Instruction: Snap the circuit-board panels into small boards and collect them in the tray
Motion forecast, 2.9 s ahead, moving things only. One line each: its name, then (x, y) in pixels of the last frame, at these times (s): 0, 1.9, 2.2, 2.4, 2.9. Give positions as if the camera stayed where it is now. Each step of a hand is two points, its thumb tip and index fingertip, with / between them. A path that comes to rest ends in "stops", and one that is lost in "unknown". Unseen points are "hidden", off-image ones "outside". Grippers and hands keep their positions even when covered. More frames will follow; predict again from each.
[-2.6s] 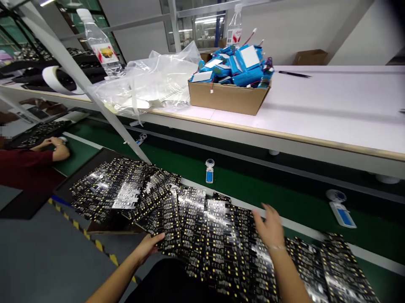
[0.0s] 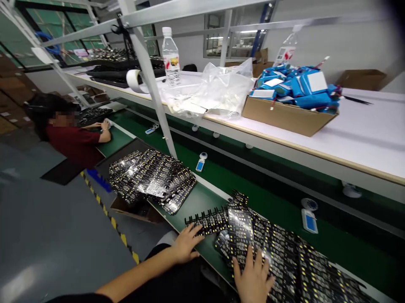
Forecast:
long spread of black circuit-board panels: (285, 263) (257, 246) stops
large stack of black circuit-board panels: (161, 178) (158, 179) (157, 171) (166, 169) (154, 178)
narrow black circuit-board strip: (208, 222) (197, 205) stops
left hand: (198, 260)/(204, 239) (146, 163)/(145, 150) unknown
right hand: (239, 258)/(251, 248) (179, 184)/(184, 190) (179, 183)/(180, 183) (180, 183)/(181, 183) (184, 187)/(182, 187)

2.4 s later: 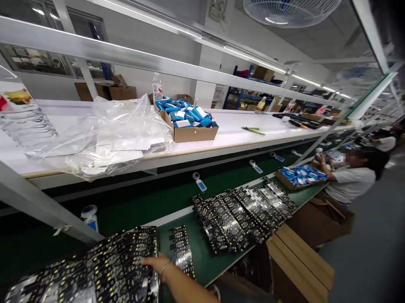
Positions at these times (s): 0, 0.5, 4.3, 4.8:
large stack of black circuit-board panels: (98, 274) outside (118, 291) (118, 291)
right hand: (141, 260)/(141, 258) (152, 256)/(149, 260) outside outside

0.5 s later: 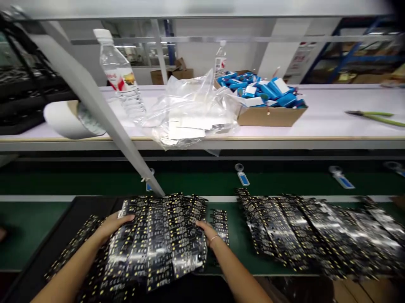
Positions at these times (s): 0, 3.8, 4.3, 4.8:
large stack of black circuit-board panels: (158, 240) (172, 232) stops
small stack of black circuit-board panels: (79, 257) (105, 267) (101, 269) (93, 284)
left hand: (135, 215)/(133, 215) (101, 300)/outside outside outside
right hand: (196, 221)/(193, 222) (124, 244)/(128, 227) (133, 252)/(128, 235) (101, 265)/(110, 247)

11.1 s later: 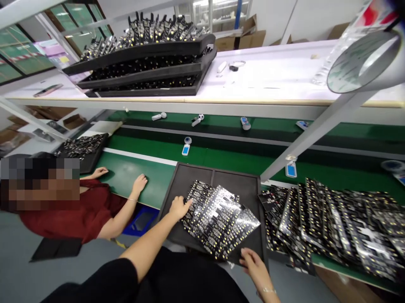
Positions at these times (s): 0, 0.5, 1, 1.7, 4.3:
small stack of black circuit-board panels: (218, 221) (214, 219) (216, 220) (251, 222) hidden
left hand: (192, 200)/(186, 200) (191, 201)/(190, 202) (197, 215)/(194, 206) (224, 225)/(220, 208) unknown
right hand: (242, 252)/(241, 251) (229, 233)/(232, 231) (233, 229)/(233, 226) (270, 234)/(272, 227) unknown

